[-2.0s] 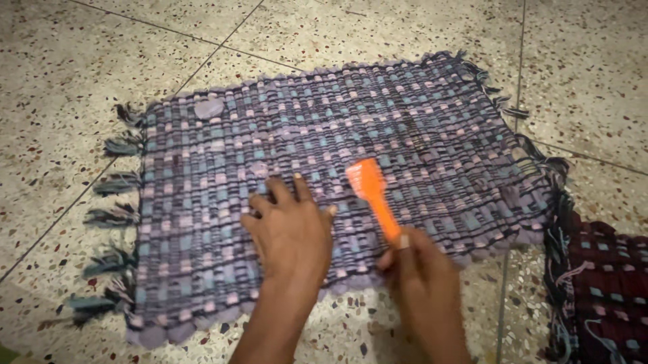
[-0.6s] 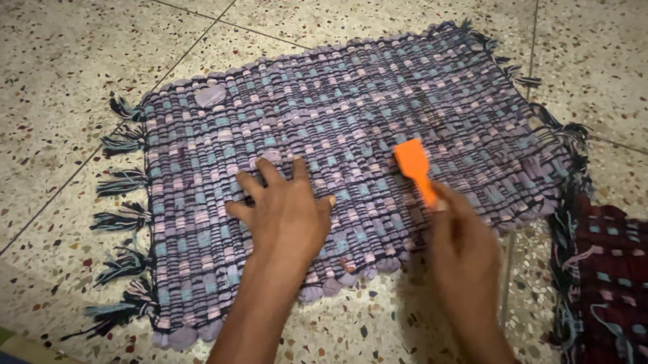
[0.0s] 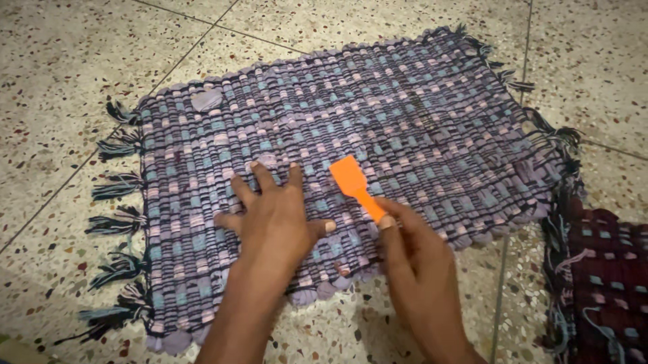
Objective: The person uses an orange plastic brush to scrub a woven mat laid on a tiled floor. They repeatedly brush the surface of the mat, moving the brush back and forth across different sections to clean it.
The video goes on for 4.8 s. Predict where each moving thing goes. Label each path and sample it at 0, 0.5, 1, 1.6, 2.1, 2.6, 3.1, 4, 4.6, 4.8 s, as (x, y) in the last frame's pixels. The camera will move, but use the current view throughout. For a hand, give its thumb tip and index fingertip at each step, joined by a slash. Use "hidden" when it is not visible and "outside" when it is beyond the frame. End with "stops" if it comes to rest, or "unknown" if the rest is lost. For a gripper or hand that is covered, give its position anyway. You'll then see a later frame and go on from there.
orange plastic brush: (366, 199) (401, 188) (402, 192) (375, 201) (386, 194) (374, 195) (409, 184) (372, 198) (316, 154) (327, 169)
purple and blue woven mat: (334, 163) (330, 154) (336, 151) (342, 154) (328, 150) (340, 127) (343, 133) (368, 123) (361, 127) (361, 127)
left hand: (334, 229)/(292, 168) (332, 205)/(285, 163) (320, 206)/(301, 169) (328, 218)/(288, 173) (322, 203)/(276, 165) (317, 198)/(301, 171) (300, 196)/(282, 165) (336, 219)/(318, 193) (324, 180)/(326, 195) (336, 190)/(330, 202)
right hand: (388, 229)/(382, 204) (410, 222)/(409, 195) (413, 222)/(412, 199) (401, 229)/(395, 208) (404, 221)/(399, 205) (400, 224)/(395, 203) (415, 221)/(414, 194) (394, 232)/(387, 207) (398, 234)/(407, 215) (397, 239)/(412, 214)

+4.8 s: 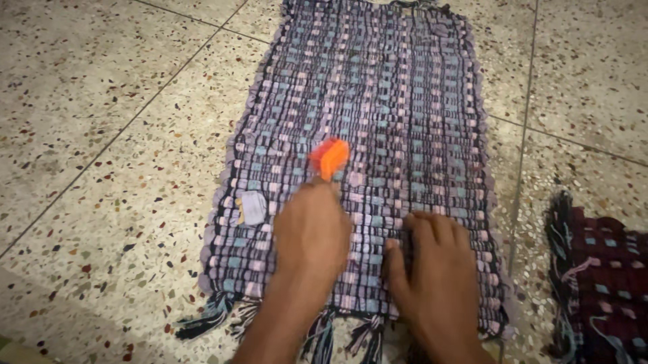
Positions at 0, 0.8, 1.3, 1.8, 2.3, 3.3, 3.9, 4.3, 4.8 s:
orange plastic brush: (327, 170) (336, 155) (331, 161) (286, 141) (340, 158) (298, 142) (361, 167) (360, 172) (372, 172)
left hand: (336, 192)/(329, 203) (328, 178)/(337, 168) (310, 179)/(317, 174) (295, 162)/(296, 156) (322, 183)/(321, 183) (319, 170)/(320, 173) (348, 183)/(344, 183) (344, 185)/(340, 186) (353, 188)/(349, 188)
right hand: (395, 243)/(412, 218) (390, 242)/(405, 220) (388, 242)/(403, 219) (386, 242)/(403, 221) (382, 245)/(399, 217) (371, 247)/(383, 207) stops

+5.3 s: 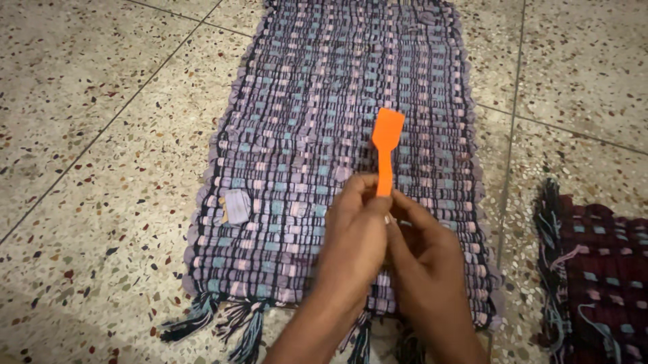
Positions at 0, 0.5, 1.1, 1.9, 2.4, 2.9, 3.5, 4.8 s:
orange plastic brush: (385, 158) (395, 171) (366, 189) (398, 184) (364, 194) (408, 179) (355, 195) (381, 192)
purple and blue woven mat: (351, 120) (351, 120) (339, 120) (330, 117) (332, 117) (332, 117) (332, 117) (334, 122)
left hand: (384, 196)/(398, 193) (373, 250)/(300, 193) (336, 266)/(283, 182) (330, 245)/(299, 177) (345, 249)/(305, 175) (339, 245)/(304, 174) (340, 250)/(303, 177) (348, 239)/(310, 181)
right hand: (386, 221)/(384, 193) (435, 234)/(423, 197) (417, 234)/(401, 210) (429, 235)/(414, 235) (394, 233)/(388, 224) (413, 222)/(418, 189) (377, 227)/(372, 196) (402, 224)/(399, 200)

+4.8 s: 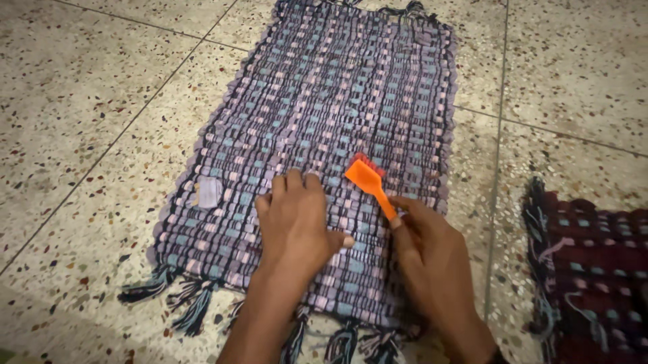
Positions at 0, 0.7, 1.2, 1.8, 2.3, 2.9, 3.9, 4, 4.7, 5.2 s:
orange plastic brush: (379, 194) (406, 179) (386, 205) (404, 189) (372, 224) (398, 206) (386, 220) (398, 205) (379, 211) (371, 219)
purple and blue woven mat: (334, 131) (334, 134) (334, 134) (334, 134) (334, 134) (331, 138) (336, 164) stops
left hand: (349, 239)/(313, 186) (352, 219)/(313, 170) (349, 217)/(313, 171) (343, 222)/(313, 171) (335, 222)/(309, 173) (321, 225)/(314, 193) (338, 223)/(321, 190) (337, 223)/(320, 190) (321, 218)/(319, 198) (319, 224)/(317, 196)
right hand: (398, 222)/(395, 201) (410, 191)/(411, 175) (393, 217)/(395, 197) (402, 204)/(406, 194) (376, 230)/(378, 214) (396, 214)/(405, 202) (387, 238)/(395, 216) (394, 224)/(403, 201) (386, 229)/(384, 199) (382, 240)/(381, 212)

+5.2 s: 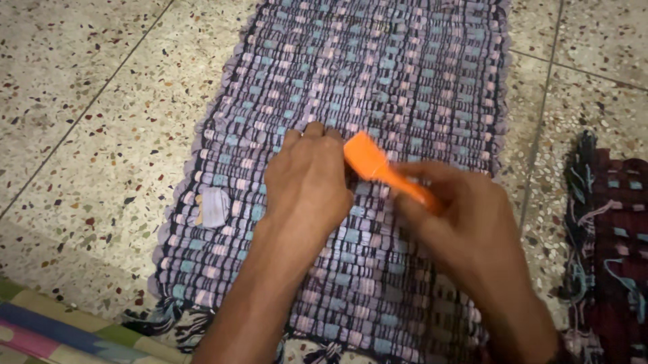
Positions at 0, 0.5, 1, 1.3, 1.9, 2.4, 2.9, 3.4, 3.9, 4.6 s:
orange plastic brush: (392, 178) (394, 182) (395, 175) (401, 177) (413, 179) (436, 162) (412, 183) (441, 156) (408, 174) (408, 175)
left hand: (333, 181)/(332, 151) (337, 179)/(332, 151) (335, 175)/(333, 148) (340, 179)/(336, 150) (340, 184)/(337, 150) (333, 173)/(332, 141) (334, 180)/(329, 139) (328, 171)/(330, 143) (327, 169)/(327, 143) (326, 176)/(327, 146)
right hand: (402, 201)/(403, 171) (394, 193)/(399, 164) (405, 200)/(403, 170) (403, 189)/(409, 173) (423, 187)/(423, 181) (435, 175)/(443, 159) (420, 193)/(423, 177) (440, 177)/(442, 151) (413, 190)/(413, 167) (418, 191)/(417, 173)

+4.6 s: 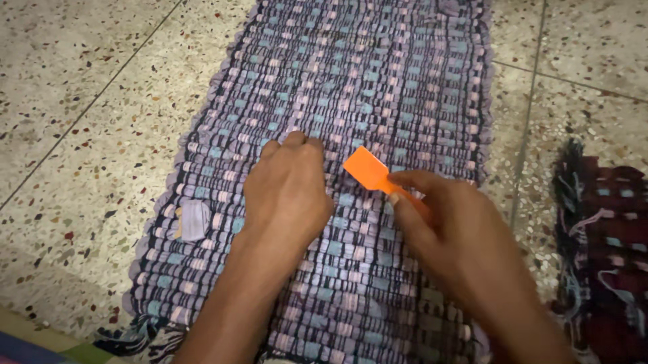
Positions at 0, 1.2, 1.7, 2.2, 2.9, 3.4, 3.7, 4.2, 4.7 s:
orange plastic brush: (392, 188) (397, 179) (384, 192) (396, 192) (386, 198) (425, 177) (430, 181) (421, 190) (438, 187)
purple and blue woven mat: (337, 124) (337, 124) (337, 124) (337, 124) (337, 124) (332, 104) (326, 114) (326, 114) (328, 102)
left hand: (311, 191)/(311, 161) (304, 181)/(311, 161) (309, 183)/(314, 162) (306, 175)/(313, 147) (320, 236)/(319, 154) (311, 194)/(300, 145) (337, 211)/(309, 145) (339, 203)/(320, 154) (334, 208)/(318, 148)
right hand: (401, 204)/(401, 185) (414, 203)/(412, 181) (396, 216)/(393, 191) (417, 205)/(415, 191) (399, 221)/(394, 203) (429, 195)/(434, 175) (427, 205)/(432, 173) (429, 201)/(428, 181) (447, 193)/(449, 167)

